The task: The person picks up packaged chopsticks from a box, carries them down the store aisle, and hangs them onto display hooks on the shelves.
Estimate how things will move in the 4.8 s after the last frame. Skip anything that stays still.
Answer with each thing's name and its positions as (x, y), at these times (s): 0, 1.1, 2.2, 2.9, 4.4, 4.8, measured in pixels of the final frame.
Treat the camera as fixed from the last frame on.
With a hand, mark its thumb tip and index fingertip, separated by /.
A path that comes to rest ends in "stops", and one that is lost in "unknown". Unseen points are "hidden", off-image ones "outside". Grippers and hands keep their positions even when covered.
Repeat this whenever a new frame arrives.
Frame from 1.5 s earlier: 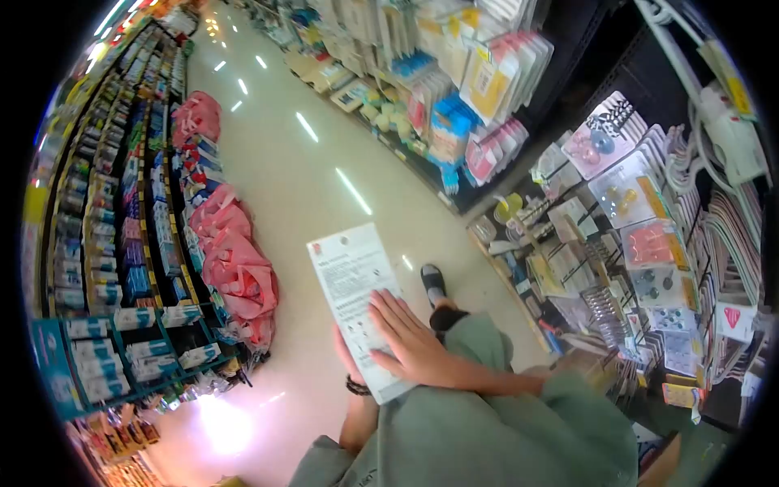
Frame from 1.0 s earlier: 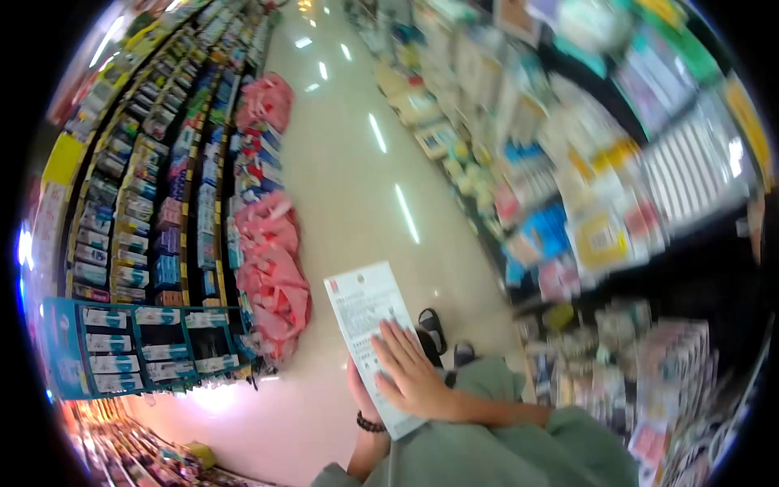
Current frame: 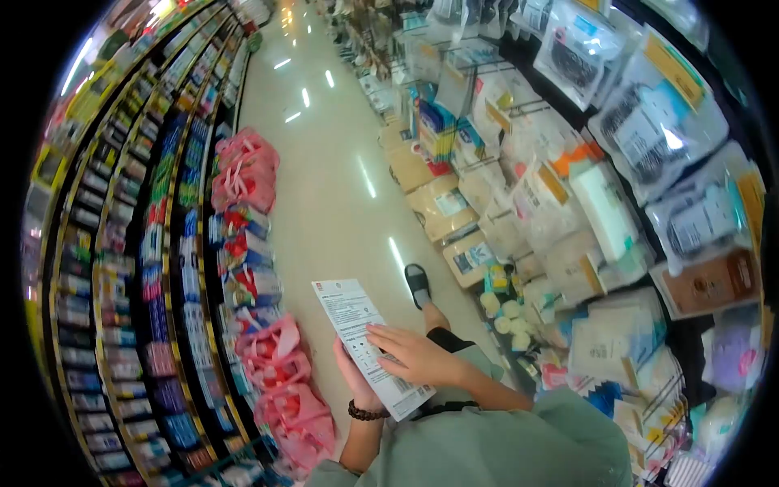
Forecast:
dark chopstick pack with white back: (370, 347) (262, 84) (259, 38) (284, 4) outside outside
left hand: (338, 338)/(361, 320) (253, 92)/(263, 83) (251, 45)/(259, 41) (281, 3)/(284, 2) outside outside
right hand: (383, 360)/(370, 336) (266, 87)/(270, 84) (263, 36)/(266, 35) (281, 12)/(284, 10) outside outside

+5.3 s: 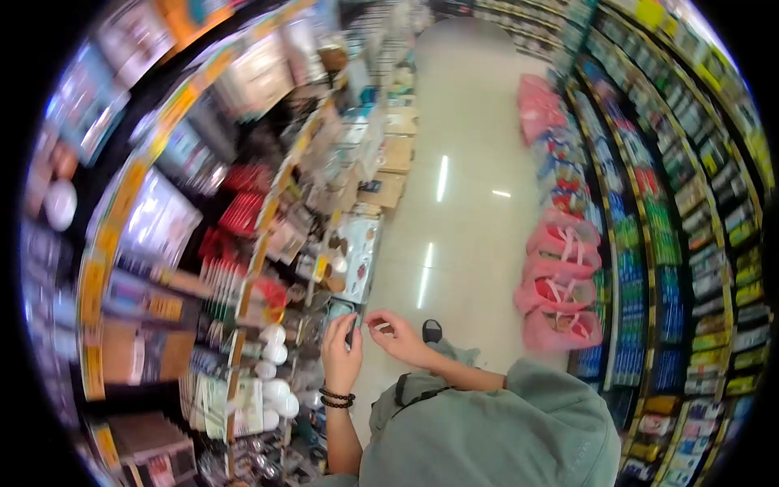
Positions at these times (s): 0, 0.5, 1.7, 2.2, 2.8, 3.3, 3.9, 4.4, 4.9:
left hand: (358, 331)/(355, 316) (437, 261)/(436, 250) (496, 91)/(499, 92) (490, 60)/(491, 61) (489, 24)/(490, 26) (511, 19)/(513, 19) (470, 15)/(471, 17) (470, 1)/(470, 2) outside
right hand: (373, 332)/(367, 320) (499, 226)/(501, 220) (525, 112)/(527, 110) (521, 64)/(522, 62) (513, 37)/(514, 35) (511, 24)/(511, 23) (496, 9)/(496, 8) outside outside

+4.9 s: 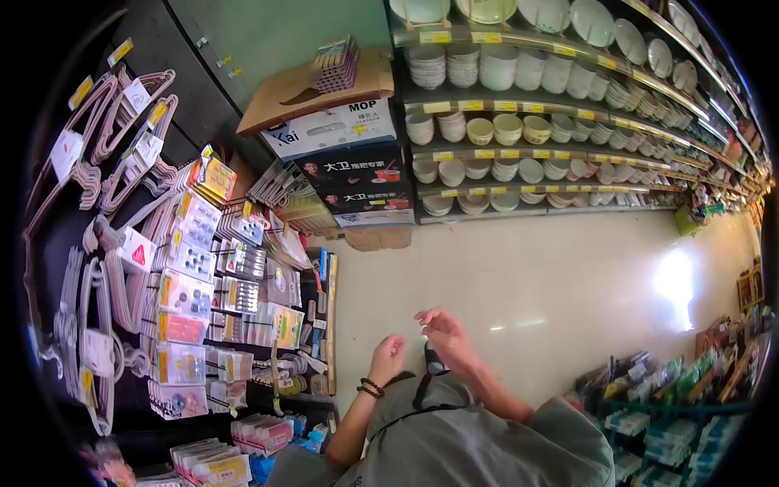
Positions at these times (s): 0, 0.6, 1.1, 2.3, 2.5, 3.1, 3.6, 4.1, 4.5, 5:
pink-edged bamboo chopstick pack: (333, 55) (333, 55) (334, 59) (326, 302) (360, 356) (374, 486) outside outside outside hidden
left hand: (402, 343)/(403, 337) (343, 131)/(342, 125) (340, 56)/(316, 51) (354, 254)/(324, 297) (383, 318)/(362, 357) (356, 467)/outside outside outside outside unknown
right hand: (426, 336)/(427, 324) (404, 174)/(405, 174) (356, 80)/(352, 83) (350, 263)/(315, 279) (376, 311)/(347, 338) (339, 473)/(342, 484) outside outside outside unknown

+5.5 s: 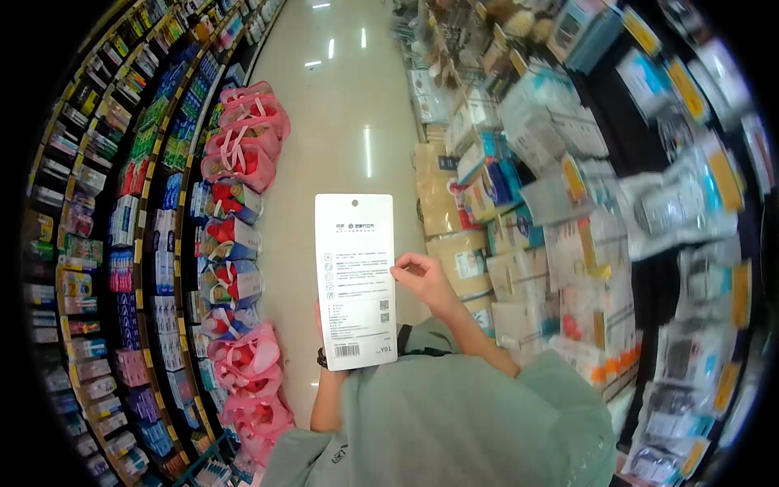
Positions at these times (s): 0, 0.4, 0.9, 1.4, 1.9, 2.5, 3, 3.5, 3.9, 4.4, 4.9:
pink-edged bamboo chopstick pack: (357, 281) (322, 132) (328, 42) (345, 6) outside outside outside outside outside hidden hidden
left hand: (319, 293)/(348, 273) (282, 148)/(310, 136) (302, 47)/(320, 44) (326, 6)/(341, 6) outside outside outside outside outside outside outside
right hand: (393, 271)/(392, 270) (352, 119)/(354, 118) (355, 34)/(354, 36) (361, 3)/(360, 6) outside outside outside outside outside outside outside

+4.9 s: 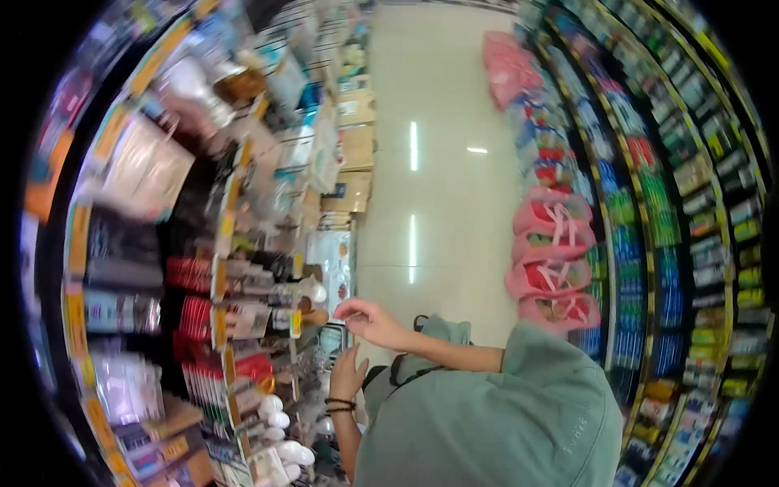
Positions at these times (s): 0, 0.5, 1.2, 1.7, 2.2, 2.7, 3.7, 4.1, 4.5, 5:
left hand: (363, 361)/(354, 346) (406, 249)/(405, 236) (459, 75)/(462, 71) (465, 32)/(468, 32) (459, 9)/(460, 10) outside outside outside outside outside
right hand: (350, 325)/(339, 319) (457, 196)/(451, 186) (478, 72)/(480, 67) (480, 20)/(481, 18) outside outside outside outside outside outside

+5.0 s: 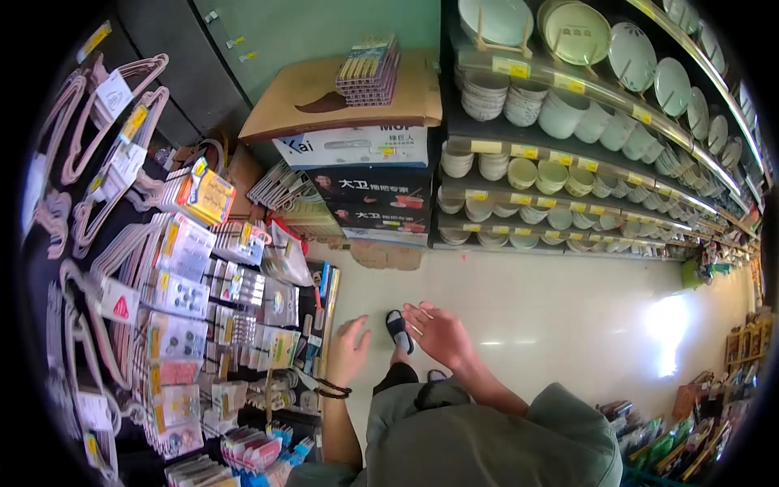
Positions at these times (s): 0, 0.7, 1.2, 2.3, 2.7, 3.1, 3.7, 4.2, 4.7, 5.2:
pink-edged bamboo chopstick pack: (368, 60) (368, 60) (364, 88) (358, 437) outside outside outside outside hidden hidden
left hand: (370, 333)/(366, 318) (350, 90)/(350, 67) (336, 102)/(342, 87) (361, 424)/(349, 455) outside outside outside unknown
right hand: (431, 308)/(421, 306) (368, 120)/(358, 112) (360, 117)/(345, 107) (365, 391)/(354, 418) (355, 479)/outside outside outside unknown

